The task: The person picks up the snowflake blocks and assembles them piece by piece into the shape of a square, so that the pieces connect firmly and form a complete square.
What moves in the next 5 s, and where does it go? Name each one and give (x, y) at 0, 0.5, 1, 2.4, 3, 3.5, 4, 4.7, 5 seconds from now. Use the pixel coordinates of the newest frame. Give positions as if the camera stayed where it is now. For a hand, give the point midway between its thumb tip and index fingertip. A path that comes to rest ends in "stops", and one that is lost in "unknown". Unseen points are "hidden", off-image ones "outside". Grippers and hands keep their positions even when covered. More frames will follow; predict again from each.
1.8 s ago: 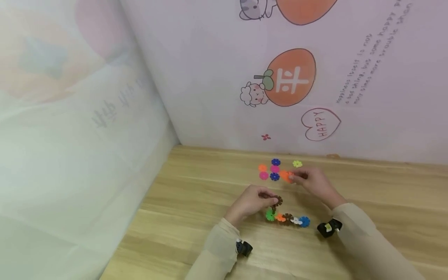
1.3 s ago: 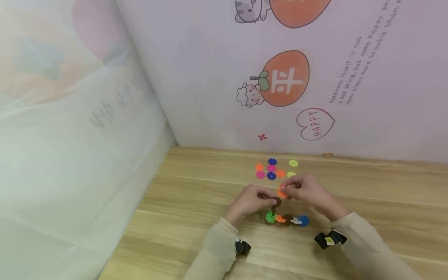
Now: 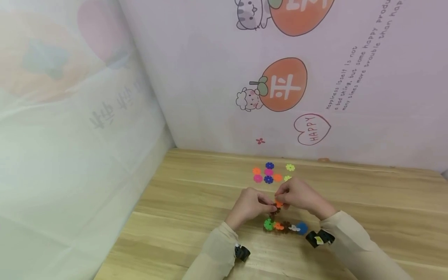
multicolored snowflake block assembly: (269, 225) (268, 228) (266, 226) (265, 223) (268, 225) (269, 226) (270, 227) (268, 229) (271, 234)
yellow snowflake block: (288, 178) (288, 178) (288, 178) (290, 184) (290, 191) (284, 196) (283, 198) (282, 202) (281, 204)
right hand: (280, 201) (280, 203) (287, 189) (294, 183) (294, 191) (288, 196) (287, 199) (285, 202) (283, 203)

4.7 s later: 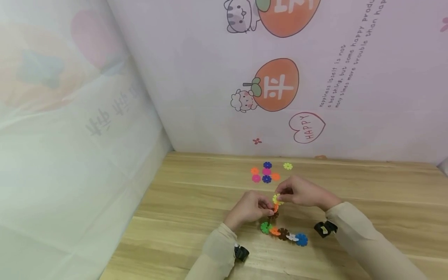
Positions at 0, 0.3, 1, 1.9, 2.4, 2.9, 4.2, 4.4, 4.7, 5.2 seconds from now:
multicolored snowflake block assembly: (265, 228) (269, 233) (275, 237) (273, 236) (272, 235) (271, 235) (270, 236) (269, 237) stops
yellow snowflake block: (277, 200) (277, 202) (275, 203) (273, 201) (270, 201) (271, 200) (271, 202) stops
orange snowflake block: (276, 177) (276, 177) (276, 177) (276, 177) (275, 176) (280, 185) (280, 203) stops
left hand: (278, 213) (278, 215) (279, 205) (277, 203) (275, 202) (275, 203) stops
right hand: (281, 200) (279, 201) (276, 199) (281, 177) (278, 178) (283, 187) (286, 206) (285, 206) (283, 207) (281, 205)

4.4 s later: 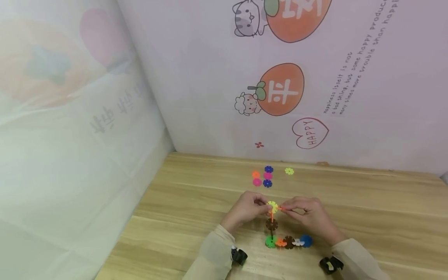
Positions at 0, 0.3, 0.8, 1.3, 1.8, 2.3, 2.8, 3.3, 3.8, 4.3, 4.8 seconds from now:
yellow snowflake block: (289, 171) (289, 171) (289, 171) (289, 171) (289, 171) (288, 170) (290, 177) (290, 191) (287, 207) stops
right hand: (287, 211) (285, 212) (282, 209) (289, 191) (296, 176) (293, 173) (294, 179) (294, 192) (292, 208) stops

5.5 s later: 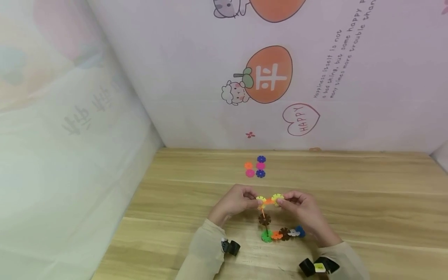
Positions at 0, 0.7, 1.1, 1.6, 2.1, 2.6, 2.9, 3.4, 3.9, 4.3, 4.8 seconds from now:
multicolored snowflake block assembly: (267, 236) (263, 238) (261, 244) (260, 244) (260, 244) (260, 244) (259, 243) (259, 242) (259, 243) stops
orange snowflake block: (262, 212) (258, 215) (252, 220) stops
yellow snowflake block: (260, 201) (256, 209) (249, 214) (246, 215) (245, 214) (245, 213) (244, 213) (245, 213) (246, 214) stops
orange snowflake block: (269, 202) (266, 206) (260, 208) (254, 210) (254, 209) (253, 209) (253, 209) (252, 209) (253, 209) stops
yellow snowflake block: (277, 199) (272, 203) (264, 207) (263, 206) (261, 204) (261, 204) (261, 204) (261, 204) (263, 205) stops
dark blue snowflake block: (260, 173) (260, 173) (260, 173) (260, 173) (260, 173) (259, 172) (260, 176) (268, 185) (272, 202) stops
right hand: (282, 202) (276, 203) (272, 204) (274, 181) (267, 175) (265, 175) (266, 176) (271, 187) (277, 204) stops

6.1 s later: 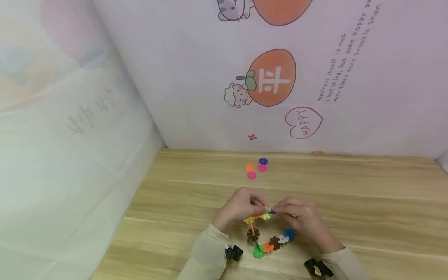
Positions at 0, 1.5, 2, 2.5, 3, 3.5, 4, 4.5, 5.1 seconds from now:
dark blue snowflake block: (273, 212) (270, 209) (268, 208) (266, 206) (266, 206) (268, 207) (269, 207) stops
pink snowflake block: (251, 175) (251, 175) (251, 175) (249, 176) (253, 179) (265, 180) (282, 194) (283, 204) (281, 205)
right hand: (279, 213) (271, 185) (261, 179) (256, 180) (256, 180) (267, 182) (283, 193) (286, 202) (283, 204)

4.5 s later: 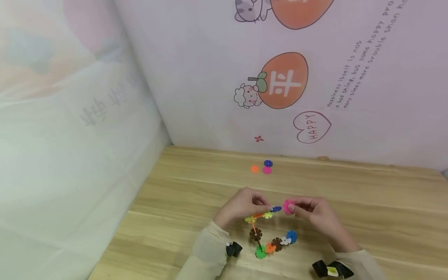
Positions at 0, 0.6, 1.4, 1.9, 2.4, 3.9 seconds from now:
multicolored snowflake block assembly: (261, 252) (261, 252) (261, 252) (263, 254) (285, 258) (293, 248)
orange snowflake block: (253, 226) (254, 226) (253, 226) (249, 230) (261, 242) (266, 244)
yellow snowflake block: (251, 219) (252, 220) (250, 220) (244, 222) (252, 236) (257, 243)
orange snowflake block: (259, 216) (260, 217) (257, 216) (252, 218) (257, 229) (257, 234)
yellow snowflake block: (268, 215) (269, 215) (267, 215) (260, 216) (261, 221) (257, 223)
dark blue snowflake block: (277, 208) (278, 210) (275, 210) (268, 210) (265, 212) (258, 215)
pink snowflake block: (288, 207) (287, 207) (282, 206) (276, 205) (269, 204) (258, 205)
left hand: (275, 210) (276, 210) (276, 209) (277, 207) (273, 207) (262, 207)
right hand: (292, 204) (288, 206) (285, 205) (279, 204) (271, 200) (271, 172)

